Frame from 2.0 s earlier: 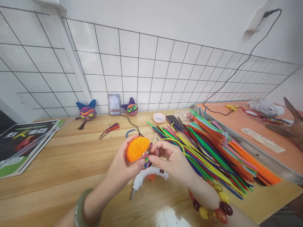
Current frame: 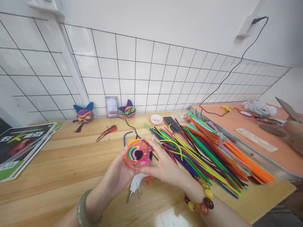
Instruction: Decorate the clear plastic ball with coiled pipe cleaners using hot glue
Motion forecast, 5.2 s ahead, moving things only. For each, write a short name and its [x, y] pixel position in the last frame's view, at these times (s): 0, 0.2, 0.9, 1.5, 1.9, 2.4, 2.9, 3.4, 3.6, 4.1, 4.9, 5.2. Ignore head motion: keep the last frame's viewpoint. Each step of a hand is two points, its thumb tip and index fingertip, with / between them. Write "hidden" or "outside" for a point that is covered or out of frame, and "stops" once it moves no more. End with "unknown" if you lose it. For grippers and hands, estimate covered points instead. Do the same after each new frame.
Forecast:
clear plastic ball decorated with pipe cleaners: [138, 154] [139, 155] [140, 155] [142, 154] [140, 157] [139, 157] [141, 154] [148, 143] [150, 140] [151, 140] [139, 158] [137, 159]
left hand: [130, 144]/[142, 144] [133, 147]/[141, 145] [130, 143]/[144, 144] [130, 142]/[143, 144] [136, 150]/[142, 145] [138, 153]/[140, 143] [120, 138]/[119, 134] [122, 140]/[117, 135] [124, 141]/[119, 137] [120, 138]/[119, 134] [138, 153]/[141, 143] [142, 157]/[141, 145]
right hand: [140, 172]/[144, 139] [140, 173]/[143, 141] [143, 171]/[144, 140] [145, 171]/[146, 138] [142, 173]/[144, 141] [141, 172]/[141, 145] [143, 168]/[146, 138] [155, 150]/[154, 131] [157, 146]/[153, 132] [158, 145]/[154, 138] [141, 174]/[144, 141] [139, 178]/[140, 145]

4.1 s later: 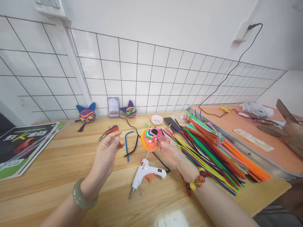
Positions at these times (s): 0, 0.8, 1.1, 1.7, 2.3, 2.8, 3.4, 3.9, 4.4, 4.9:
clear plastic ball decorated with pipe cleaners: [152, 139] [141, 155] [139, 157] [140, 157] [146, 148] [144, 152] [147, 145] [147, 146] [151, 140] [147, 145]
left hand: [123, 136]/[122, 133] [141, 150]/[143, 142] [144, 154]/[143, 144] [142, 149]/[144, 146] [129, 139]/[126, 146] [143, 151]/[136, 136] [142, 155]/[135, 134] [140, 154]/[143, 156] [117, 134]/[117, 135] [139, 151]/[142, 152]
right hand: [159, 143]/[155, 136] [143, 171]/[146, 140] [141, 174]/[142, 143] [142, 175]/[143, 142] [151, 160]/[150, 135] [145, 168]/[149, 137] [150, 157]/[152, 133] [144, 159]/[151, 135] [153, 144]/[156, 129] [146, 156]/[153, 134]

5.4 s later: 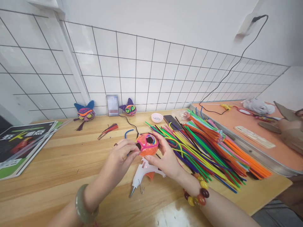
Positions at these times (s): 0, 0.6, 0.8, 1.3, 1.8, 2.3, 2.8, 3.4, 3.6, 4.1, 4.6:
clear plastic ball decorated with pipe cleaners: [147, 145] [146, 147] [146, 147] [147, 146] [150, 141] [146, 144] [140, 156] [144, 147] [143, 150] [138, 160] [149, 141]
left hand: [137, 150]/[140, 154] [136, 150]/[138, 155] [136, 150]/[138, 155] [136, 153]/[141, 155] [136, 154]/[139, 157] [117, 136]/[117, 138] [143, 155]/[136, 133] [117, 132]/[116, 129] [123, 135]/[118, 128] [142, 155]/[138, 137] [115, 130]/[115, 128]
right hand: [145, 157]/[153, 133] [146, 157]/[151, 133] [147, 156]/[151, 133] [147, 156]/[152, 133] [152, 149]/[156, 127] [147, 159]/[155, 130] [140, 174]/[144, 140] [143, 163]/[151, 132] [143, 165]/[149, 134] [140, 180]/[141, 143] [148, 155]/[156, 127]

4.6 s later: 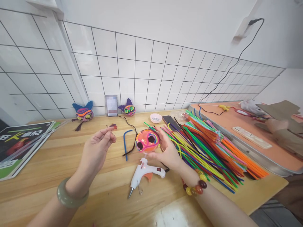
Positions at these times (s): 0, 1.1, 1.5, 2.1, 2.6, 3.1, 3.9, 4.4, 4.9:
clear plastic ball decorated with pipe cleaners: [147, 141] [115, 137] [119, 140] [120, 144] [121, 144] [124, 145] [132, 150] stops
green pipe cleaner: hidden hidden hidden hidden hidden [176, 135] [168, 141] [166, 147] [170, 151]
left hand: [114, 131]/[113, 128] [117, 129]/[118, 129] [121, 133]/[123, 131] [119, 133]/[123, 133] [122, 135]/[125, 134] [124, 136]/[128, 135] [141, 150]/[134, 137] [142, 153]/[132, 133] [139, 151]/[120, 125]
right hand: [147, 155]/[155, 127] [168, 133]/[165, 132] [168, 133]/[165, 132] [167, 133]/[167, 130] [166, 134]/[164, 133] [169, 131]/[164, 130] [164, 136]/[157, 134] [158, 144]/[159, 150] [158, 145]/[154, 150]

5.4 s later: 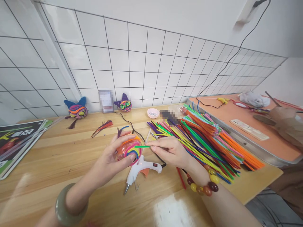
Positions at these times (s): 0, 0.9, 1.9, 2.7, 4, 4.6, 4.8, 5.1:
clear plastic ball decorated with pipe cleaners: [129, 150] [133, 150] [133, 148] [135, 158] [127, 152] stops
green pipe cleaner: [162, 149] [163, 149] [160, 153] [157, 153] [155, 163] [153, 165] [151, 168] [149, 167]
left hand: [135, 153]/[137, 138] [136, 156]/[141, 148] [137, 155]/[142, 147] [136, 149]/[139, 143] [131, 149]/[129, 141] stops
right hand: [152, 148]/[143, 146] [152, 147]/[147, 143] [150, 147]/[147, 149] [146, 154]/[143, 157] [146, 156]/[139, 155] [144, 161]/[136, 157] [145, 163]/[133, 155] [145, 163]/[132, 152]

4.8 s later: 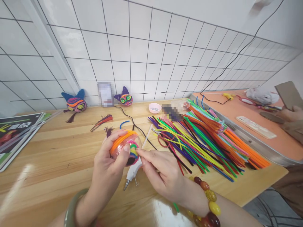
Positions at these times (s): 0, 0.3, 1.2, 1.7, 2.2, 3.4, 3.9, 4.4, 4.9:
green pipe cleaner: [152, 167] [151, 166] [149, 167] [155, 165] [153, 168] [148, 170] [146, 182] [142, 181] [142, 177]
left hand: [128, 142]/[126, 134] [129, 144]/[128, 135] [127, 141]/[126, 134] [134, 148]/[131, 135] [131, 145]/[128, 137] [131, 144]/[125, 138] [127, 140]/[120, 136] [123, 139]/[118, 137] [123, 139]/[119, 138]
right hand: [147, 161]/[133, 152] [147, 161]/[132, 149] [142, 165]/[132, 147] [146, 160]/[137, 144] [144, 163]/[134, 147] [145, 163]/[136, 150] [140, 167]/[135, 143] [135, 172]/[134, 147] [134, 171]/[130, 157]

